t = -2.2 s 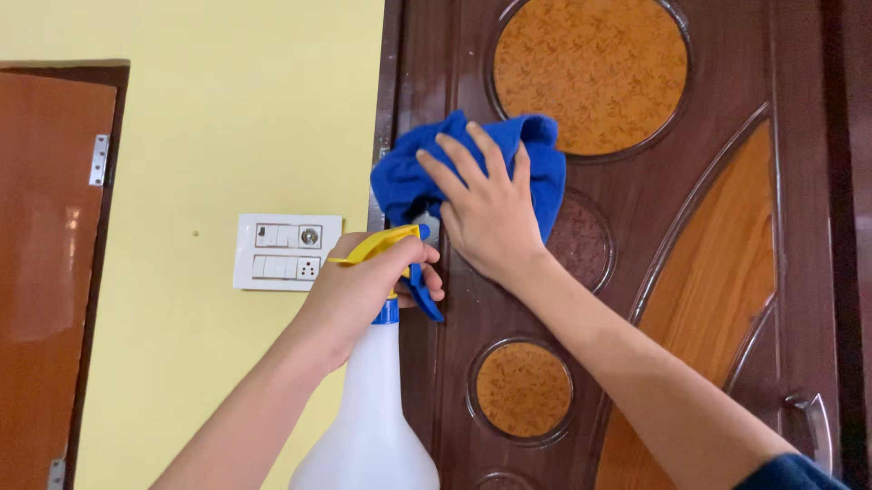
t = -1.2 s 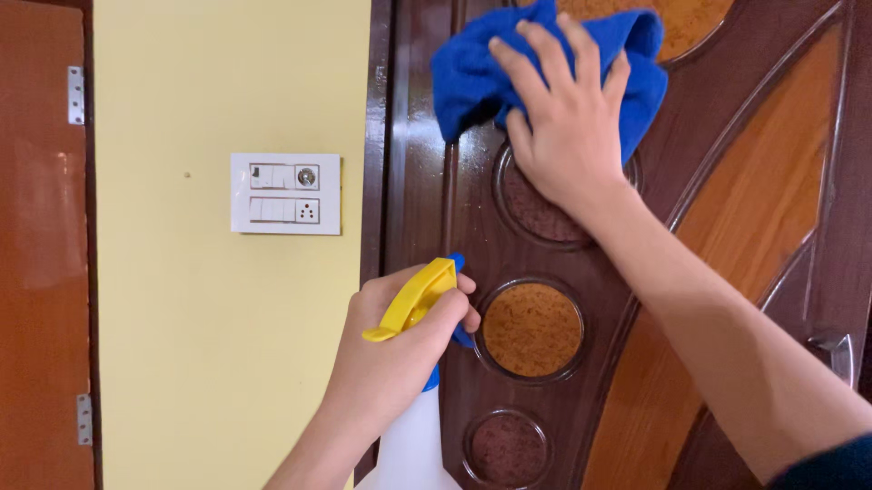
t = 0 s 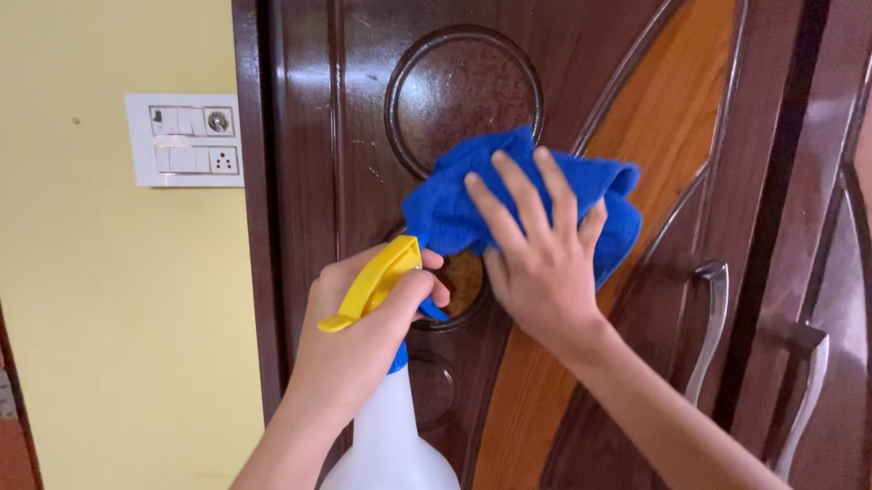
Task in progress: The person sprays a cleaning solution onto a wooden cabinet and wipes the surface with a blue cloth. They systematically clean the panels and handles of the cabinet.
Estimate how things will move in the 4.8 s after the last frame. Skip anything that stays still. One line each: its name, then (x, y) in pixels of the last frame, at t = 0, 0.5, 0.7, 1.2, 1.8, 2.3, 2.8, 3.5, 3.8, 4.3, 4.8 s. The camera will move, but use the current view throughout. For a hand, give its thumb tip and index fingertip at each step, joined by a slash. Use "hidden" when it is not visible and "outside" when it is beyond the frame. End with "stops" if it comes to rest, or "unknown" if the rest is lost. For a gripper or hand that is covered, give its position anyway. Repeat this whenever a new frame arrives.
blue cloth: (525, 204) (620, 83) (712, 8) (704, 144) (712, 32) (597, 275) (627, 159) (496, 356) (493, 151) (392, 392) (353, 139)
white spray bottle with yellow head: (386, 395) (417, 389) (431, 378) (464, 394) (466, 385) (467, 407) (430, 420) (314, 467) (281, 457) (244, 476) (201, 488)
left hand: (426, 275)/(438, 269) (454, 269)/(468, 262) (471, 269)/(483, 261) (500, 291)/(509, 282) (500, 286)/(510, 275) (500, 297)/(513, 291) (464, 292)/(478, 285) (345, 333)/(368, 320) (311, 328)/(334, 315) (271, 342)/(297, 328) (234, 348)/(262, 335)
right hand: (495, 246)/(473, 182) (588, 124)/(584, 50) (661, 14)/outside (686, 187)/(651, 129) (644, 37)/outside (562, 309)/(567, 245) (587, 189)/(599, 113) (469, 386)/(442, 336) (459, 195)/(444, 119) (380, 415)/(341, 375) (327, 193)/(290, 122)

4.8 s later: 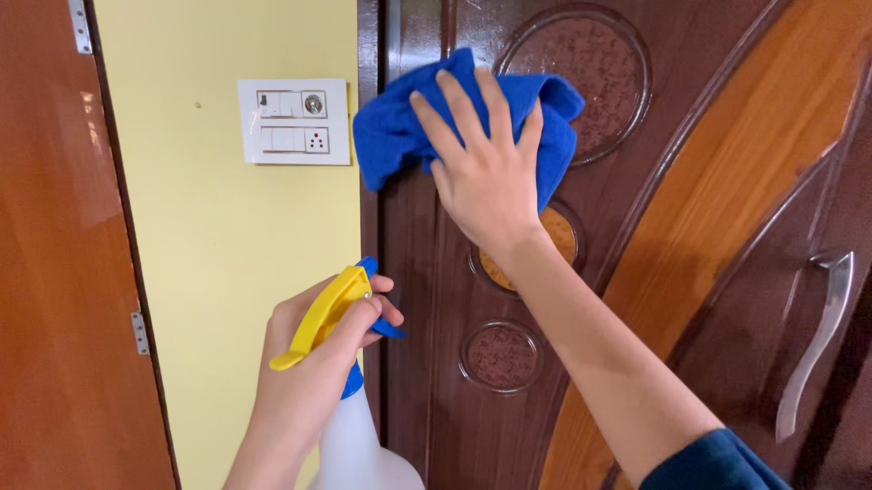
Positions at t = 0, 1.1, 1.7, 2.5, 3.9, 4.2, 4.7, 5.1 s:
blue cloth: (466, 125) (697, 80) (666, 290) (866, 113) (724, 249) (682, 380) (726, 257) (647, 264)
white spray bottle with yellow head: (347, 408) (416, 411) (479, 421) (513, 408) outside outside outside outside
left hand: (371, 301)/(388, 293) (442, 304)/(458, 295) (510, 319)/(523, 308) (537, 326)/(546, 315) (595, 392)/(601, 385) (580, 405)/(584, 395) (533, 433)/(539, 426) (486, 442)/(490, 434)
right hand: (437, 174)/(415, 110) (654, 106)/(670, 19) (635, 310)/(640, 248) outside (692, 284)/(726, 214) (653, 405)/(673, 350) (705, 296)/(729, 225) (617, 291)/(634, 231)

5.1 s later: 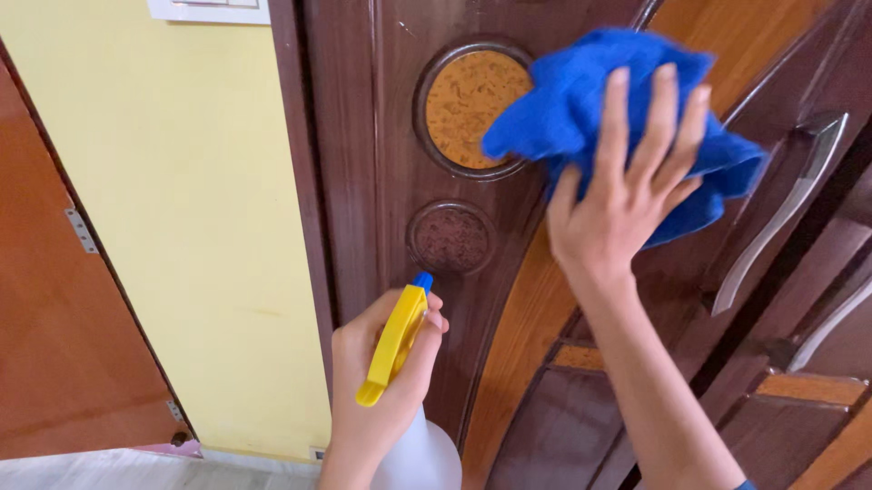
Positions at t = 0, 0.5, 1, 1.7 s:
blue cloth: (623, 129) (504, 275) (393, 184) (572, 122)
white spray bottle with yellow head: (406, 408) (375, 430) (351, 416) (349, 423)
left hand: (433, 318)/(438, 310) (407, 331)/(412, 327) (382, 320)/(388, 311) (379, 321)/(385, 312)
right hand: (586, 164)/(613, 87) (480, 293)/(472, 244) (379, 216)/(346, 158) (541, 153)/(542, 75)

